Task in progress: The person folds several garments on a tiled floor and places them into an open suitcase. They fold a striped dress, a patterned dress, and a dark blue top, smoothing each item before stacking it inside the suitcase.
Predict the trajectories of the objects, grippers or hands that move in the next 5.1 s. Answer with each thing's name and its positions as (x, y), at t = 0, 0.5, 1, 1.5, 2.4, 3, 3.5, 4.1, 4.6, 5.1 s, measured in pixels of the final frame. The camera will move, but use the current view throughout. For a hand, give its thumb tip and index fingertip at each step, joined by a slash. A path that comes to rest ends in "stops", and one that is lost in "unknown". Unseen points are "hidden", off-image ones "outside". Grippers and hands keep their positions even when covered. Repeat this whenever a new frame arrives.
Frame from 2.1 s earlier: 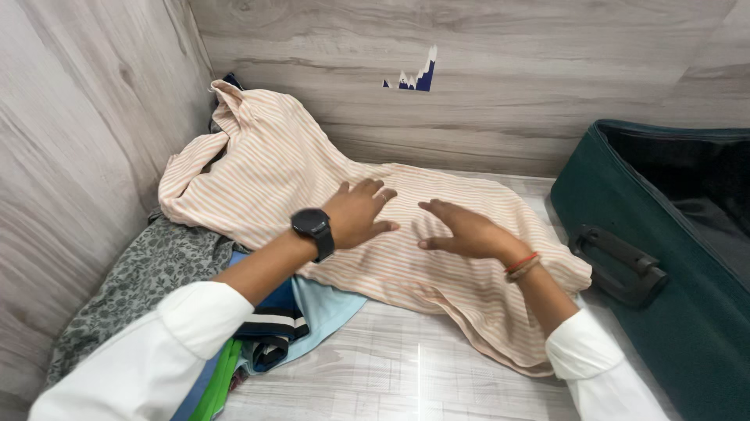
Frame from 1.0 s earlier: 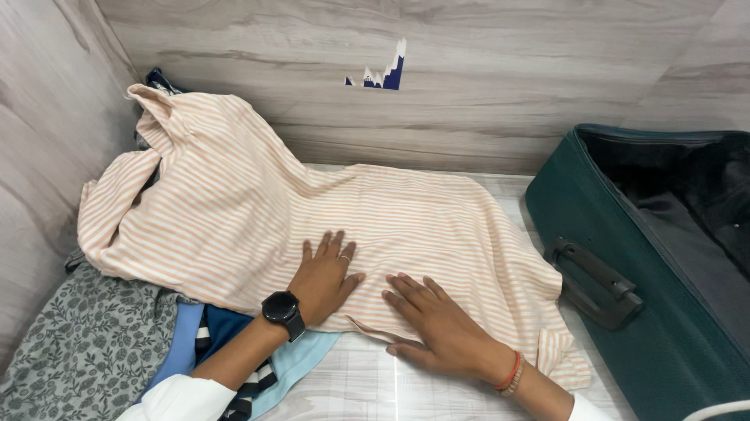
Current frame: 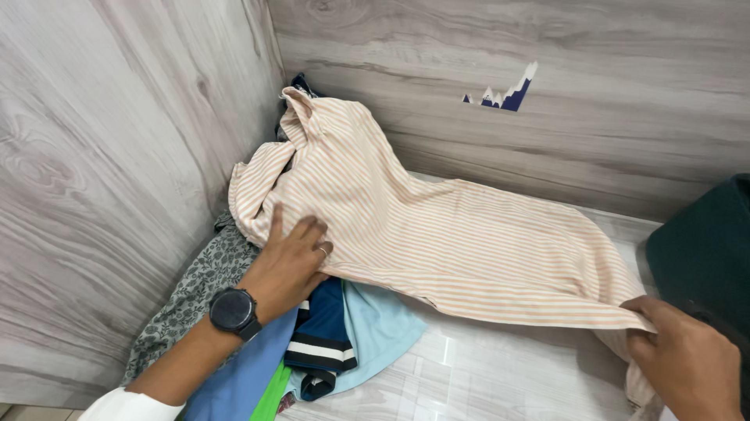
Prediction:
peach and white striped dress: (428, 240) (440, 243) (418, 308) (403, 307) (360, 249) (367, 257) (382, 279) (398, 283) (418, 263) (408, 256)
left hand: (326, 277)/(327, 246) (266, 225)/(265, 205) (188, 283)/(182, 279) (363, 202)/(359, 151) (303, 82)/(294, 76) (339, 173)/(340, 165) (350, 179)/(352, 162) (343, 173)/(341, 161) (320, 152)/(307, 152) (308, 150)/(295, 138)
right hand: (641, 330)/(632, 308) (680, 338)/(668, 331) (634, 420)/(625, 409) (454, 290)/(458, 250) (354, 144)/(355, 132) (323, 97)/(323, 105) (363, 210)/(366, 175) (534, 246)/(541, 238) (590, 210)/(606, 223) (609, 242)/(627, 227)

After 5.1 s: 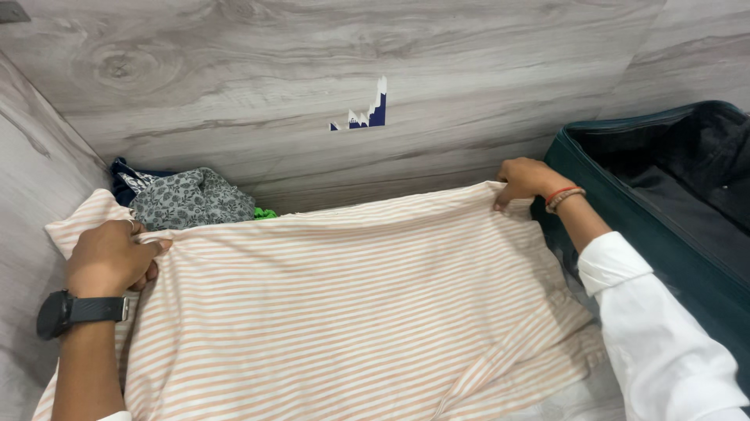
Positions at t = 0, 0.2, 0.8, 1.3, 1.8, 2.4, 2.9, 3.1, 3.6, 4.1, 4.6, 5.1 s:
peach and white striped dress: (340, 310) (333, 315) (322, 332) (320, 319) (321, 324) (321, 345) (324, 353) (313, 354) (318, 362) (309, 357) (281, 370) (275, 370)
left hand: (168, 244)/(145, 236) (167, 247)/(154, 258) (105, 296)/(124, 284) (391, 329)/(397, 275) (402, 387)/(411, 316) (96, 275)/(86, 282) (117, 270)/(127, 265) (102, 251)/(119, 242) (152, 275)/(122, 238) (79, 273)/(46, 298) outside/(1, 260) (42, 239)/(31, 247)
right hand: (501, 212)/(507, 192) (478, 211)/(480, 185) (516, 218)/(508, 218) (502, 335)/(472, 290) (568, 354)/(572, 324) (212, 253)/(210, 245) (111, 197)/(99, 183) (98, 245)/(9, 239) (143, 372)/(116, 351) (154, 278)/(134, 203) (98, 201)/(8, 166) (64, 286)/outside

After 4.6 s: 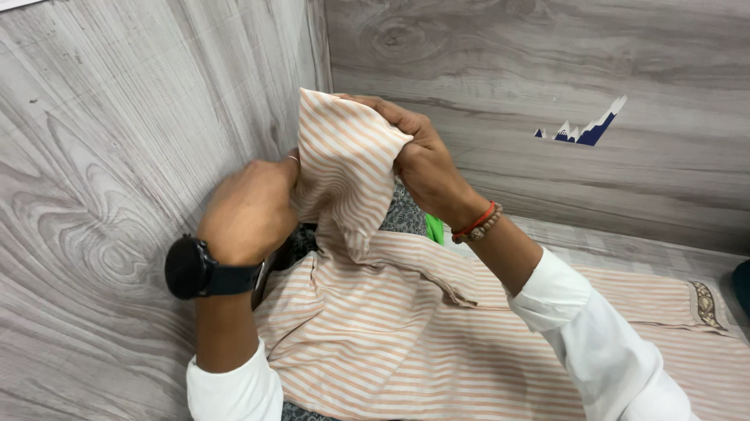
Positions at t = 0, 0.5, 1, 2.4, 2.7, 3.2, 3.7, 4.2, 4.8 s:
peach and white striped dress: (463, 339) (460, 337) (457, 350) (489, 328) (506, 344) (523, 368) (455, 351) (489, 349) (466, 343)
left hand: (286, 189)/(290, 172) (309, 165)/(298, 169) (255, 190)/(259, 191) (412, 263)/(376, 212) (373, 351)/(343, 288) (185, 394)/(218, 384) unknown
right hand: (375, 149)/(341, 107) (354, 206)/(339, 176) (434, 311)/(398, 270) (614, 277)/(637, 251) (606, 305)/(620, 262) outside/(575, 372) outside outside (649, 343)/(664, 305)

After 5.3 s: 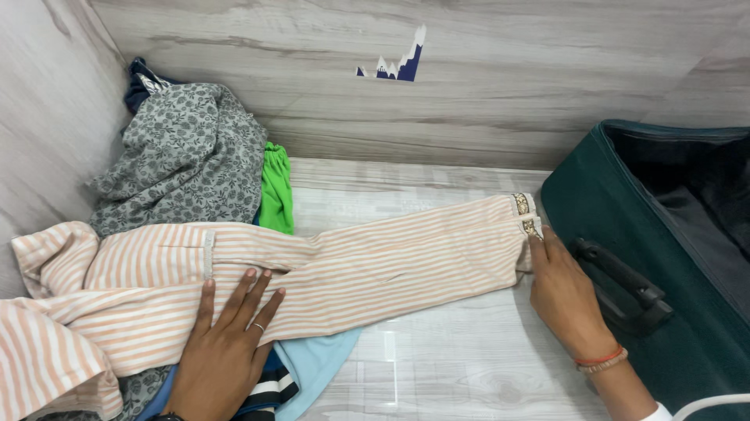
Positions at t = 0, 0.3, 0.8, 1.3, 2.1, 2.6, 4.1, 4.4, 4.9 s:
peach and white striped dress: (305, 284) (311, 282) (314, 287) (282, 294) (231, 329) (233, 327) (241, 321) (226, 334) (259, 315)
left hand: (277, 343)/(281, 289) (265, 333)/(280, 283) (281, 335)/(274, 295) (283, 355)/(284, 333) (3, 313)/outside outside (8, 353)/outside (25, 341)/outside outside
right hand: (545, 271)/(537, 236) (559, 262)/(554, 257) (418, 273)/(410, 260) (80, 365)/(21, 306) outside outside outside outside (50, 243)/(43, 231)

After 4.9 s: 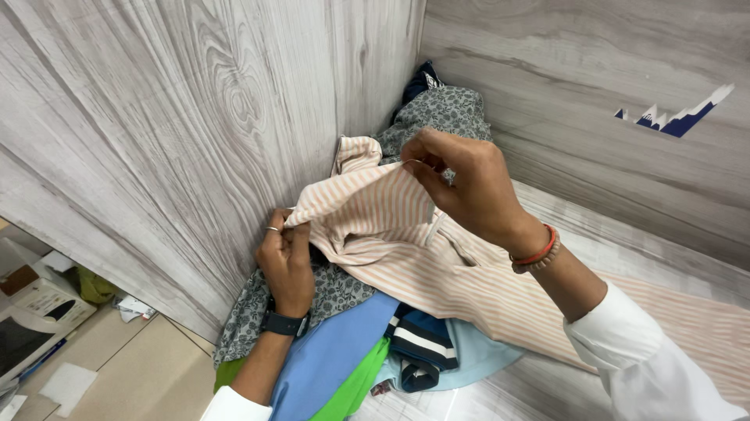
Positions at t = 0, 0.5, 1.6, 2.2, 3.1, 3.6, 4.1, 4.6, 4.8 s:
peach and white striped dress: (486, 287) (488, 289) (496, 295) (521, 294) (488, 285) (470, 280) (436, 264) (445, 270) (487, 294)
left hand: (304, 219)/(305, 216) (284, 216)/(288, 226) (282, 221)/(283, 204) (338, 276)/(325, 245) (578, 380)/(588, 325) (583, 363)/(579, 306) (498, 248)/(512, 248) (531, 264)/(510, 241) (578, 332)/(562, 259)
right hand: (409, 173)/(410, 164) (406, 132)/(410, 131) (420, 232)/(415, 204) (425, 340)/(415, 276) (734, 363)/outside (723, 354)/outside (640, 262)/(644, 242) (613, 314)/(631, 291) (687, 342)/(711, 310)

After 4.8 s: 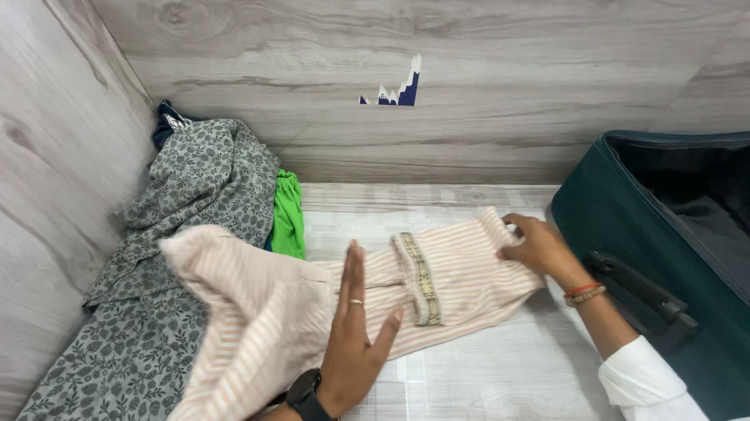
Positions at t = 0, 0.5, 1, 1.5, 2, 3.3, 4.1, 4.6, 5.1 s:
peach and white striped dress: (346, 298) (420, 298) (412, 298) (403, 298) (423, 296) (384, 301) (411, 296) (428, 289) (427, 282)
left hand: (395, 314)/(355, 253) (424, 362)/(402, 292) (334, 271)/(308, 221) (209, 277)/(226, 256) (403, 341)/(396, 280) (346, 264)/(355, 265) (345, 265)/(367, 265) (357, 271)/(382, 291) (376, 301)/(370, 261)
right hand: (500, 257)/(506, 222) (477, 240)/(490, 212) (461, 242)/(473, 209) (443, 258)/(447, 228) (484, 229)/(495, 207) (432, 270)/(427, 223) (480, 251)/(492, 226) (465, 249)/(459, 207) (434, 264)/(450, 228)

